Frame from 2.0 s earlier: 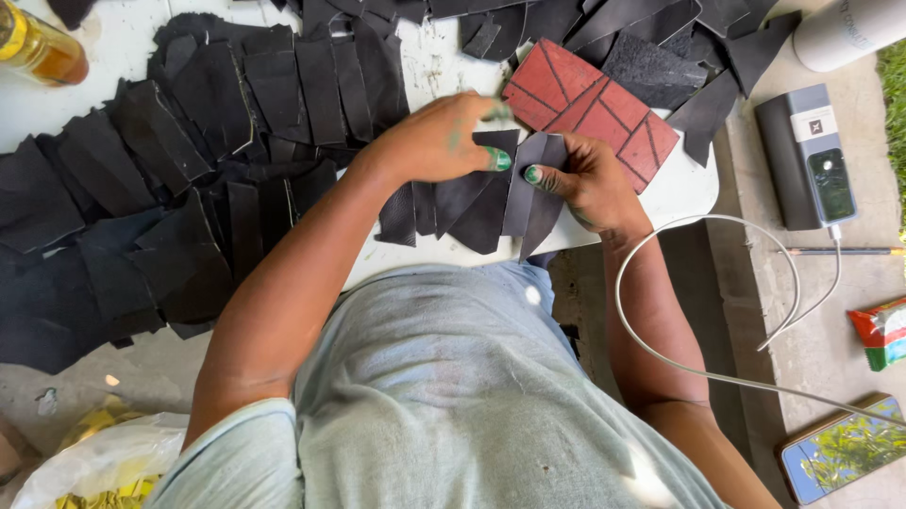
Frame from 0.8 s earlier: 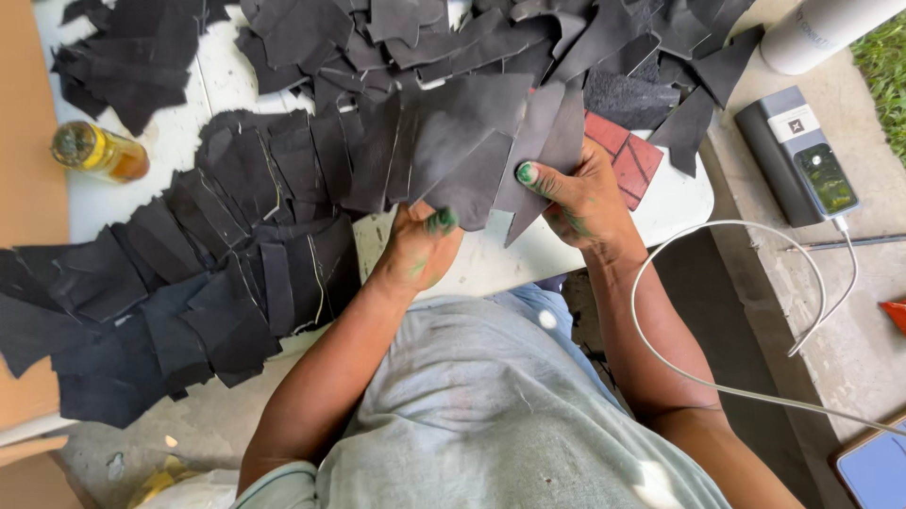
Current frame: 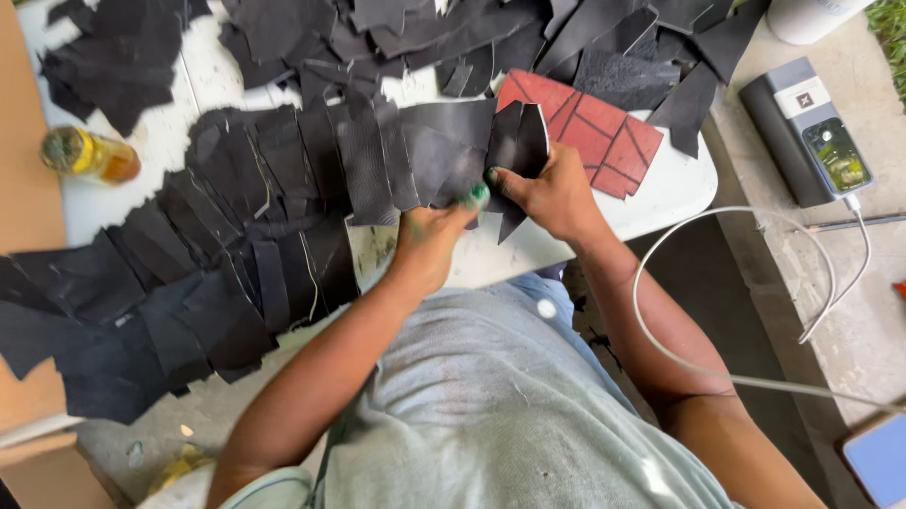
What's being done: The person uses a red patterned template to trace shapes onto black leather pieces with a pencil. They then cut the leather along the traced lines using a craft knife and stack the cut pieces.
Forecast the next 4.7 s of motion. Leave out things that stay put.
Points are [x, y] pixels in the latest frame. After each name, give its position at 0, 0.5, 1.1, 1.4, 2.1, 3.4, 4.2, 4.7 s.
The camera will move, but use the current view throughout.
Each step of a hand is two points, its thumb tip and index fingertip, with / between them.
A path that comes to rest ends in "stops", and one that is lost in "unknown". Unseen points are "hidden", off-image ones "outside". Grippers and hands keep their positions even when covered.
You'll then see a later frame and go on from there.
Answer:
black leather patchwork panel: [446, 158] [429, 212] [445, 219] [452, 197] [435, 193] [431, 188] [464, 189] [464, 189]
red patterned template: [580, 131] [580, 131] [580, 131] [580, 131] [580, 131] [580, 131] [507, 213] [367, 158]
left hand: [476, 205]/[469, 206] [464, 227]/[447, 169] [471, 239]/[448, 186] [474, 234]/[450, 170] [460, 235]/[458, 183] [476, 251]/[483, 227] [455, 190]/[430, 112] [283, 149]/[270, 130]
right hand: [487, 179]/[492, 171] [471, 236]/[469, 186] [458, 183]/[468, 152] [492, 259]/[497, 211] [468, 210]/[481, 164] [506, 239]/[496, 205] [580, 197]/[596, 175] [629, 151]/[631, 123]

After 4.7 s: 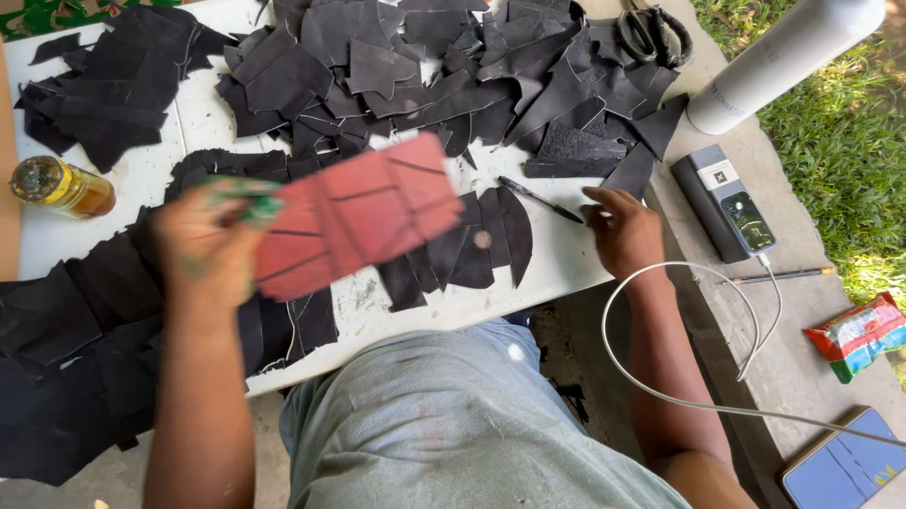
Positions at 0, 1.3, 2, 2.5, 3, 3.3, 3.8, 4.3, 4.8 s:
black leather patchwork panel: [453, 254] [485, 208] [462, 146] [448, 163] [445, 176] [459, 180] stops
red patterned template: [354, 216] [490, 201] [487, 160] [458, 164] [455, 173] [468, 171] [467, 171] [465, 174] [460, 177]
dark ballpoint pen: [541, 201] [668, 175] [627, 180] [600, 183] [595, 179] [600, 175] [600, 177] [596, 178] [592, 181]
left hand: [273, 208]/[262, 191] [406, 267]/[425, 210] [388, 197]/[396, 157] [377, 190]/[386, 193] [370, 191]/[371, 165] [383, 182]/[388, 167] [378, 175]/[387, 162] [379, 183]/[384, 161] [371, 182]/[356, 138]
right hand: [583, 213]/[583, 189] [583, 205]/[577, 173] [572, 150]/[540, 141] [537, 178]/[536, 141] [537, 168]/[532, 151] [546, 164]/[539, 154] [543, 165]/[539, 159] [538, 174]/[537, 157] [527, 180]/[536, 164]

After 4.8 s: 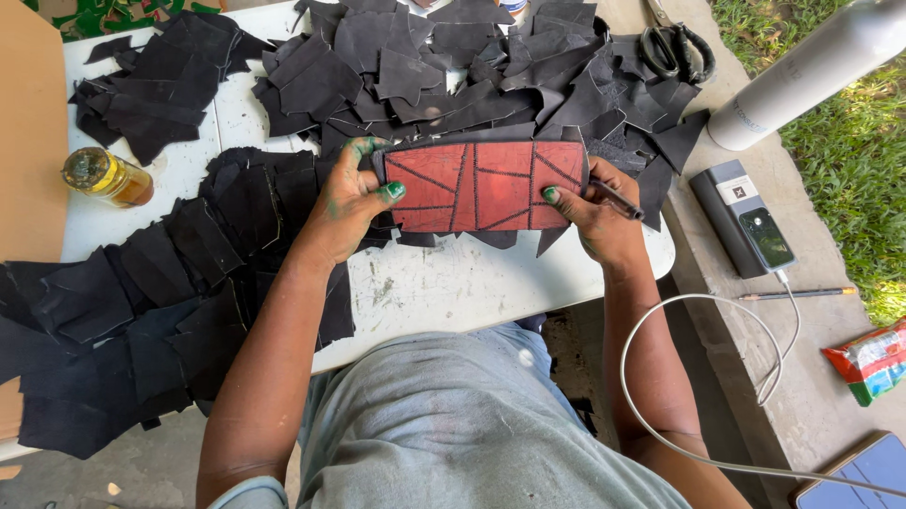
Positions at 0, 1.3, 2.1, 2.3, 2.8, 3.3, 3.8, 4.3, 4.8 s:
black leather patchwork panel: [478, 187] [505, 201] [488, 252] [496, 251] stops
red patterned template: [483, 187] [507, 201] [489, 246] [497, 245] stops
dark ballpoint pen: [614, 197] [638, 215] [580, 244] [585, 243] [459, 202] [601, 174] [599, 268] [598, 266] [615, 206]
left hand: [398, 186]/[387, 144] [422, 202]/[411, 160] [425, 247]/[416, 213] [440, 243]/[465, 214] [509, 329]/[497, 257] [476, 280]/[499, 245] [470, 293]/[501, 240] [471, 290]/[501, 239] [490, 304]/[484, 246]
right hand: [550, 192]/[559, 177] [580, 210]/[594, 198] [550, 248]/[590, 232] [554, 248]/[591, 234] [445, 230]/[437, 219] [577, 182]/[566, 173] [586, 268]/[600, 240] [584, 268]/[600, 240] [578, 205]/[572, 200]

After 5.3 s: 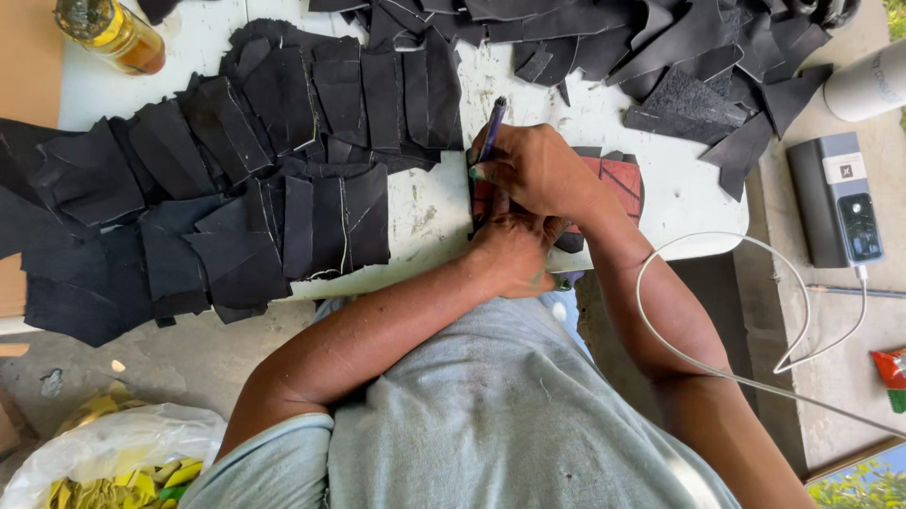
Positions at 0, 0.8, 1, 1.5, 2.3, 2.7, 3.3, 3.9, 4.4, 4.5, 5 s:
dark ballpoint pen: [490, 134] [479, 139] [479, 138] [473, 162] [484, 106] [477, 127] [475, 134] [585, 120] [670, 129] [628, 126] [514, 94]
left hand: [548, 275]/[565, 204] [553, 280]/[565, 202] [549, 276]/[561, 203] [554, 278]/[564, 201] [553, 280]/[562, 200] [553, 278]/[563, 197] [562, 279]/[570, 195] [559, 245]/[584, 194] [553, 232]/[586, 190] [555, 230]/[586, 190] [565, 223]/[593, 193]
right hand: [484, 173]/[481, 157] [478, 166]/[486, 154] [477, 185]/[479, 171] [481, 180]/[482, 168] [479, 153]/[491, 141] [477, 166]/[483, 151] [477, 156]/[492, 142] [564, 153]/[564, 145] [649, 158]/[648, 148] [625, 158]/[622, 140] [498, 140]/[494, 129]

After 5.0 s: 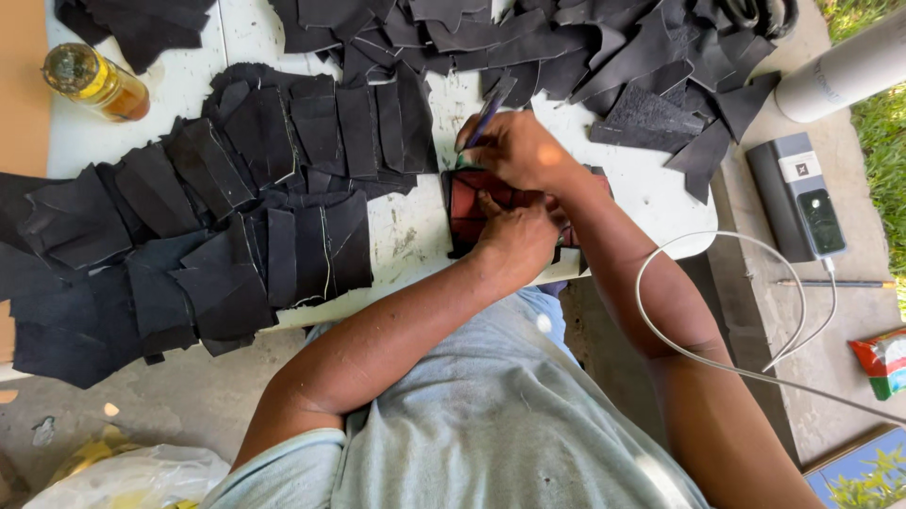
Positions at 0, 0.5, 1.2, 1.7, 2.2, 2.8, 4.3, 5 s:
dark ballpoint pen: [486, 116] [484, 121] [545, 133] [643, 149] [613, 132] [455, 120] [471, 114] [474, 114]
left hand: [544, 233]/[567, 204] [539, 235]/[569, 204] [540, 234]/[563, 201] [551, 245]/[584, 205] [552, 246]/[588, 198] [553, 249]/[578, 212] [554, 251]/[558, 242] [554, 252]/[558, 244]
right hand: [474, 159]/[469, 149] [478, 162]/[472, 153] [517, 162]/[514, 151] [617, 175]/[618, 168] [600, 165]/[607, 157] [457, 159]/[453, 150] [468, 153]/[459, 145] [471, 154]/[461, 146]

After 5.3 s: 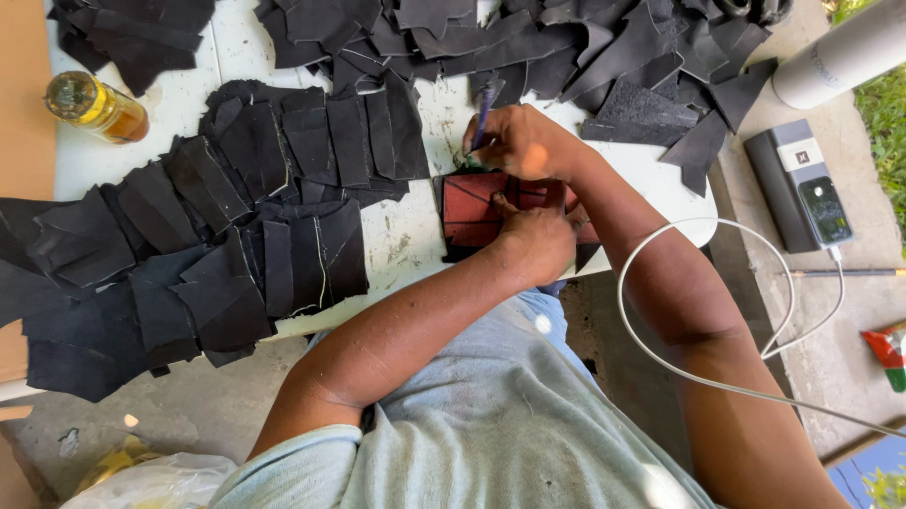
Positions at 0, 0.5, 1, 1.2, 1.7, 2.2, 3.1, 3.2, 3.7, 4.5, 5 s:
dark ballpoint pen: [481, 116] [526, 122] [614, 132] [632, 140] [642, 186] [644, 209] [641, 217] [644, 219] [632, 216] [639, 224] [629, 227]
left hand: [553, 245]/[567, 224] [551, 242]/[578, 196] [542, 243]/[573, 205] [542, 244]/[569, 211] [552, 239]/[580, 215] [554, 239]/[578, 216] [551, 239]/[583, 210] [550, 241]/[584, 210] [548, 242]/[582, 211] [547, 238]/[583, 206] [543, 242]/[583, 213]
right hand: [480, 160]/[467, 150] [519, 159]/[511, 150] [591, 165]/[590, 155] [608, 169]/[606, 158] [621, 203]/[618, 197] [619, 220]/[619, 209] [617, 239]/[612, 231] [616, 242]/[610, 232] [617, 241]/[610, 226] [619, 247]/[614, 237] [620, 248]/[614, 232]

